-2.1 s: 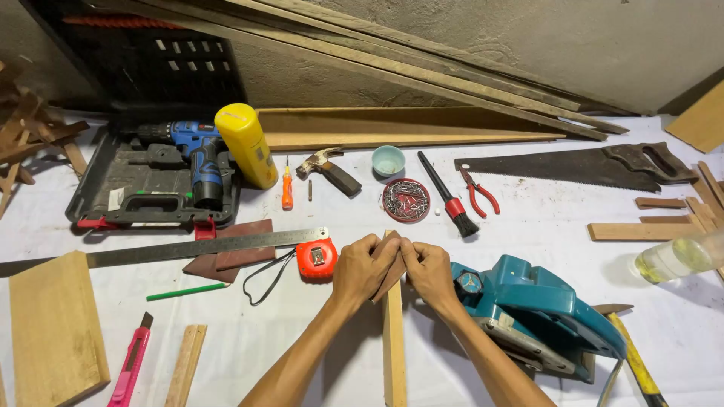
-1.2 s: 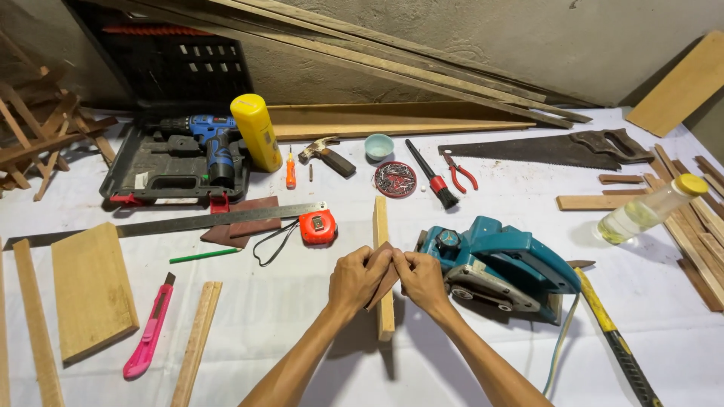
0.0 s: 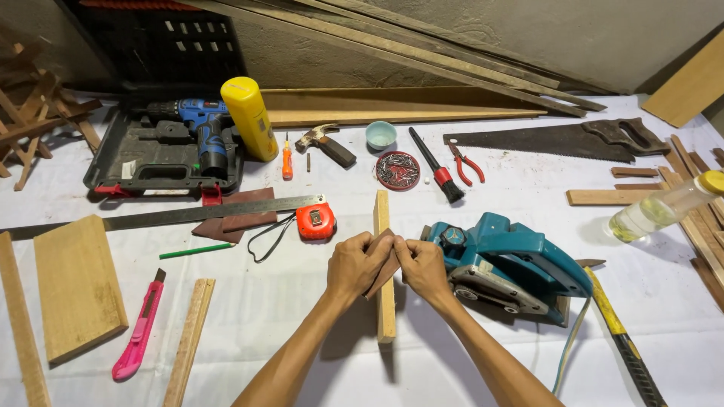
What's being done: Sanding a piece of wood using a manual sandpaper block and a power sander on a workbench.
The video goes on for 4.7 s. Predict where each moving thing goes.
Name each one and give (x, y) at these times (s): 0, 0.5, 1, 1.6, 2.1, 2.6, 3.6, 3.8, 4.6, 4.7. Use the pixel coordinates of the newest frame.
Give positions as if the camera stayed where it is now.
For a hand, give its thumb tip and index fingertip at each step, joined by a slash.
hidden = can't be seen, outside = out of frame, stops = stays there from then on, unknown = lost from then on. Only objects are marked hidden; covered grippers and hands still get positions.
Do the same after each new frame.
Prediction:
brown sandpaper block: (384, 266) (381, 224) (383, 226) (386, 295) (388, 323) (384, 282) (384, 222) (383, 240) (384, 327) (385, 325)
left hand: (389, 239)/(375, 259) (385, 196)/(374, 215) (388, 198)/(375, 218) (391, 270)/(374, 292) (397, 295)/(376, 316) (394, 255)/(377, 274) (389, 195)/(374, 214) (390, 214)/(373, 232) (397, 301)/(375, 321) (397, 300)/(377, 319)
right hand: (396, 237)/(394, 263) (393, 198)/(393, 222) (394, 199)/(395, 223) (397, 265)/(400, 292) (400, 291)/(406, 317) (399, 253)/(403, 281) (396, 198)/(402, 217) (395, 215)/(403, 235) (401, 297)/(407, 323) (400, 295)/(406, 319)

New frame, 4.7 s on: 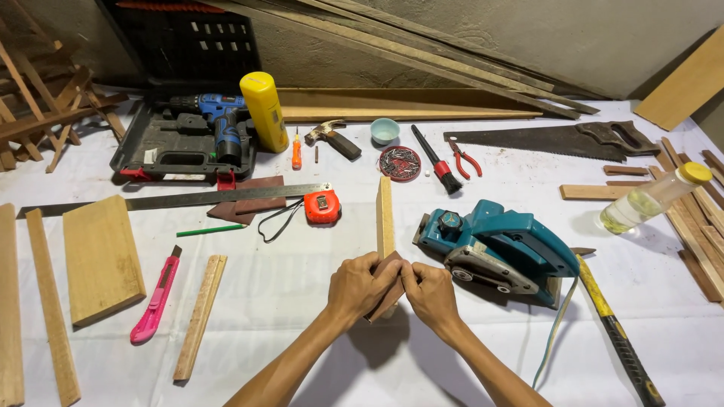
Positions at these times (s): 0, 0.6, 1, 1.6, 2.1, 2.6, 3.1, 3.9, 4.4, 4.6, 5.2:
brown sandpaper block: (387, 288) (388, 229) (387, 193) (388, 178) (365, 186) (254, 221) (247, 257) (244, 271) (254, 272) stops
left hand: (399, 262)/(380, 282) (396, 207)/(378, 227) (394, 174)/(377, 194) (394, 158)/(385, 173) (374, 162)/(365, 177) (260, 194)/(257, 202) (253, 240)/(248, 241) (252, 256)/(232, 246) (273, 245)/(258, 239) (309, 235)/(294, 225) (402, 222)/(383, 215)
right hand: (402, 262)/(406, 285) (400, 210)/(404, 231) (399, 177)/(404, 198) (407, 159)/(404, 182) (387, 159)/(392, 185) (273, 184)/(288, 200) (266, 240)/(268, 218) (261, 256)/(266, 243) (303, 233)/(301, 213) (332, 219)/(331, 203) (416, 219)/(404, 202)

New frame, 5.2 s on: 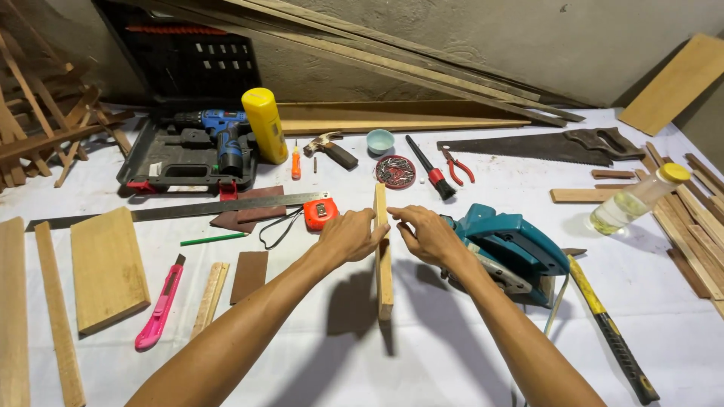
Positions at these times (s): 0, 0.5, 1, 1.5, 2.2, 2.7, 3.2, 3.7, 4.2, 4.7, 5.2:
pale wooden board: (382, 251) (377, 247) (362, 255) (368, 263) (376, 269) (379, 273) (377, 273) (378, 257) (315, 240) (189, 300) (148, 317)
left hand: (389, 229)/(371, 223) (389, 244)/(372, 227) (350, 249)/(341, 237) (352, 255)/(352, 243) (358, 268)/(352, 265) (362, 271)/(348, 243) (365, 269)/(350, 258) (368, 255)/(358, 239) (299, 239)/(293, 225) (152, 307)/(150, 307) (116, 328)/(89, 322)
right hand: (401, 226)/(390, 210) (390, 242)/(385, 207) (369, 256)/(372, 220) (381, 258)/(390, 231) (388, 264)/(392, 237) (390, 273)/(395, 249) (384, 294)/(392, 255) (392, 281)/(396, 239) (325, 262)/(327, 217) (190, 327)/(175, 277) (135, 350)/(117, 301)

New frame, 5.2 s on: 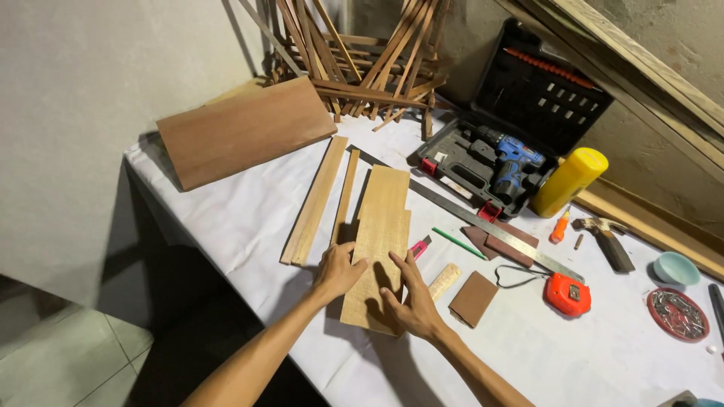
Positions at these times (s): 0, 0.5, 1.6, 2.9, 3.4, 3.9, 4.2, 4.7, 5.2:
pale wooden board: (377, 268) (377, 227) (377, 221) (367, 215) (367, 215) hidden hidden hidden hidden
left hand: (366, 262)/(351, 244) (369, 219)/(354, 205) (369, 209)/(363, 198) (476, 260)/(483, 236) (625, 354)/(646, 329) outside outside outside outside
right hand: (382, 291)/(392, 251) (375, 233)/(389, 201) (362, 227)/(388, 205) (496, 297)/(520, 262) (650, 403)/(700, 371) outside outside outside outside

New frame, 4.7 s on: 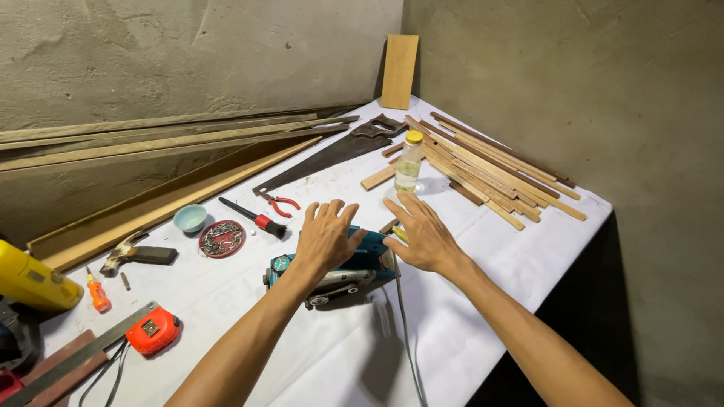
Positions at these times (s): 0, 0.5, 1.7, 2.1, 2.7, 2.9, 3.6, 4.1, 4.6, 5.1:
left hand: (365, 233)/(355, 207) (390, 226)/(383, 195) (488, 183)/(474, 154) (477, 168)/(465, 140) (473, 138)/(462, 115) (461, 119)/(453, 98) (421, 68)/(411, 47) (401, 69)/(380, 54) (402, 77)/(384, 64) (407, 64)/(391, 63)
right hand: (387, 242)/(388, 200) (418, 239)/(421, 197) (513, 190)/(503, 156) (500, 171)/(490, 141) (483, 139)/(474, 112) (478, 118)/(468, 92) (434, 71)/(432, 47) (416, 74)/(424, 51) (417, 74)/(422, 52) (434, 57)/(432, 31)

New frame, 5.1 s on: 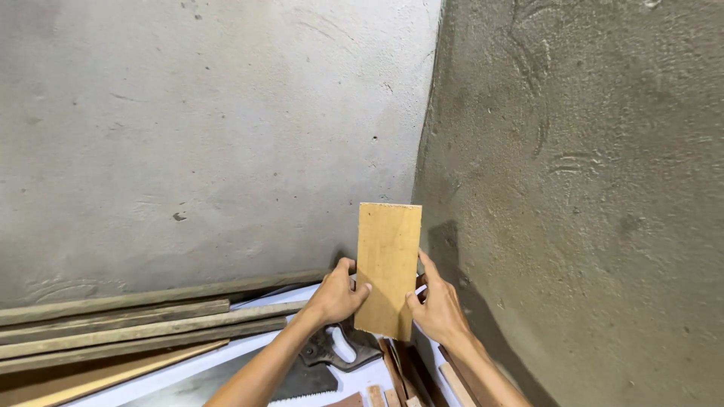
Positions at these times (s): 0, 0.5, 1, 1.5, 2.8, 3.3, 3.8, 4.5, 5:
golden wooden board: (387, 270) (418, 335) outside outside outside outside outside outside outside
left hand: (369, 286)/(353, 267) (390, 357)/(372, 322) outside outside outside outside outside outside outside
right hand: (411, 295)/(422, 244) (457, 381)/(470, 304) outside outside outside outside outside outside outside

